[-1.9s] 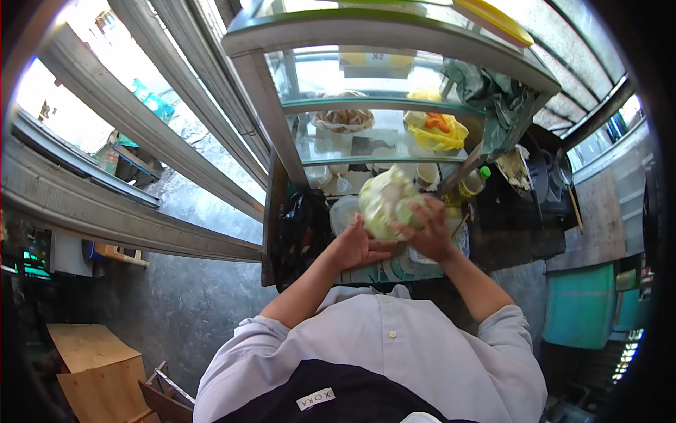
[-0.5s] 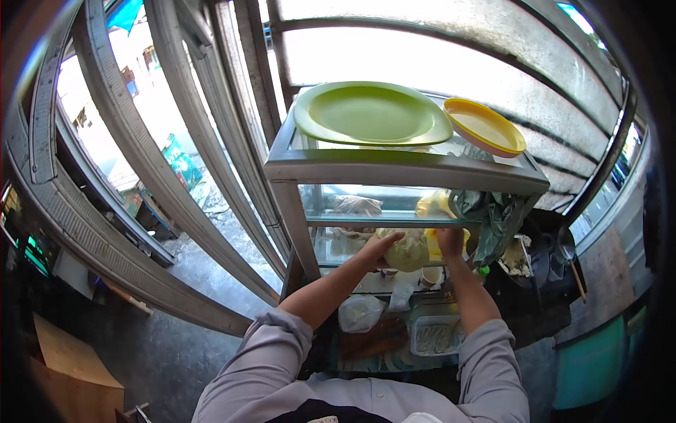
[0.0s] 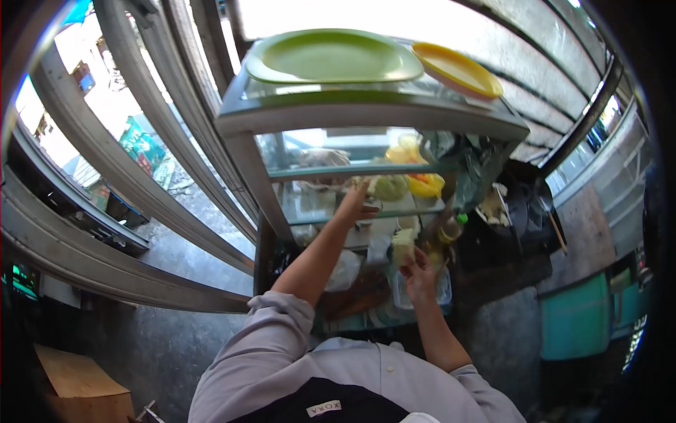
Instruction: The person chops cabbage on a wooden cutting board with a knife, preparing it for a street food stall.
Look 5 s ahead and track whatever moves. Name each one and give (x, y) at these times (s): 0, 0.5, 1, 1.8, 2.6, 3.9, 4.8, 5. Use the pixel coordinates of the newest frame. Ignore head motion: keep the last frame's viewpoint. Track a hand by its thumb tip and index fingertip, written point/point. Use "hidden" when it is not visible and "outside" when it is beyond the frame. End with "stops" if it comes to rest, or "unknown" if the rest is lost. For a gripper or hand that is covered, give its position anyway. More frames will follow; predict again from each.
large cabbage head: (389, 187) (374, 181) stops
small cabbage wedge: (404, 247) (352, 300) (340, 302) (358, 296) (351, 305) (347, 301) stops
kitchen knife: (373, 286) (373, 286) (373, 286) (379, 296) (361, 311) stops
left hand: (368, 180)/(366, 186) (357, 300)/(347, 291) (346, 301)/(339, 295) (364, 300)/(355, 287) (353, 305)/(339, 298) (348, 303)/(336, 297) stops
right hand: (408, 257)/(411, 247) (369, 306)/(369, 297) (350, 304)/(351, 296) (379, 318)/(385, 301) (365, 328)/(365, 320) stops

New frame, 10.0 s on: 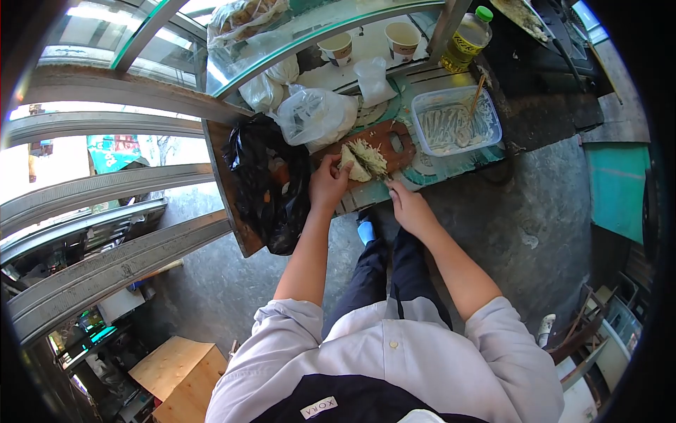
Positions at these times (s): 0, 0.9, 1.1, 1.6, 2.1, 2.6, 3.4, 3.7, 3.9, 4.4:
right hand: (392, 192)/(389, 182) (376, 186)/(374, 178) (384, 192)/(381, 184) (379, 190)/(376, 182) (380, 188)/(376, 180) (375, 186)/(373, 177) (383, 185)/(379, 177) (382, 190)/(378, 182) (381, 189)/(377, 180) (389, 190)/(385, 179)

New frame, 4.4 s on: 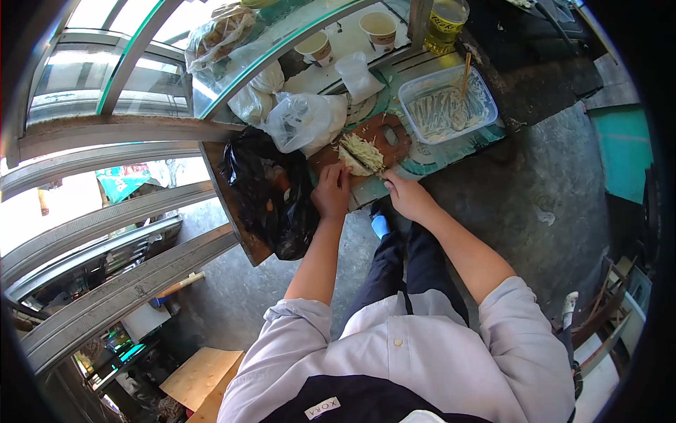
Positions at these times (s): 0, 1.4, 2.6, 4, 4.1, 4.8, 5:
left hand: (348, 168)/(344, 162) (351, 165)/(347, 163) (356, 167)/(349, 164) (363, 171)/(351, 162) (359, 168)/(351, 162) (353, 167)/(347, 164) (351, 166)/(345, 163)

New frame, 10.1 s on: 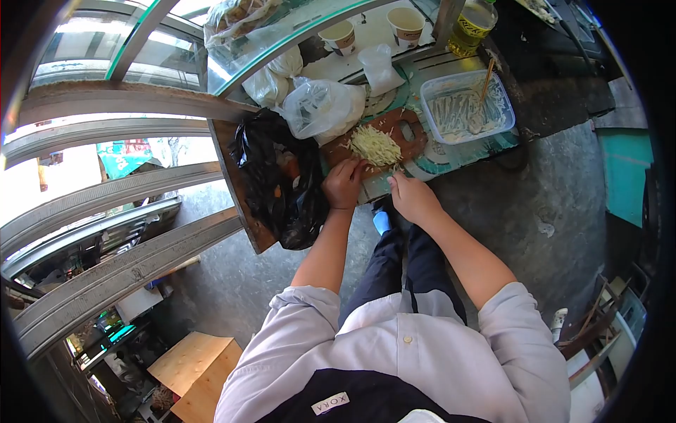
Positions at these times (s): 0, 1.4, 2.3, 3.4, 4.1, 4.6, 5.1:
kitchen knife: (378, 169) (377, 167) (374, 168) (389, 168) (413, 148) (402, 146) (390, 144)
left hand: (363, 162)/(357, 159) (359, 163)/(357, 160) (359, 163)/(356, 161) (365, 167)/(350, 157) (398, 149)/(391, 137) (386, 166)/(380, 137) (387, 161)/(381, 141)
right hand: (391, 179)/(398, 183) (391, 177)/(399, 182) (388, 175)/(393, 179) (405, 176)/(408, 182) (426, 166)/(421, 180) (413, 164)/(412, 171) (405, 166)/(406, 171)

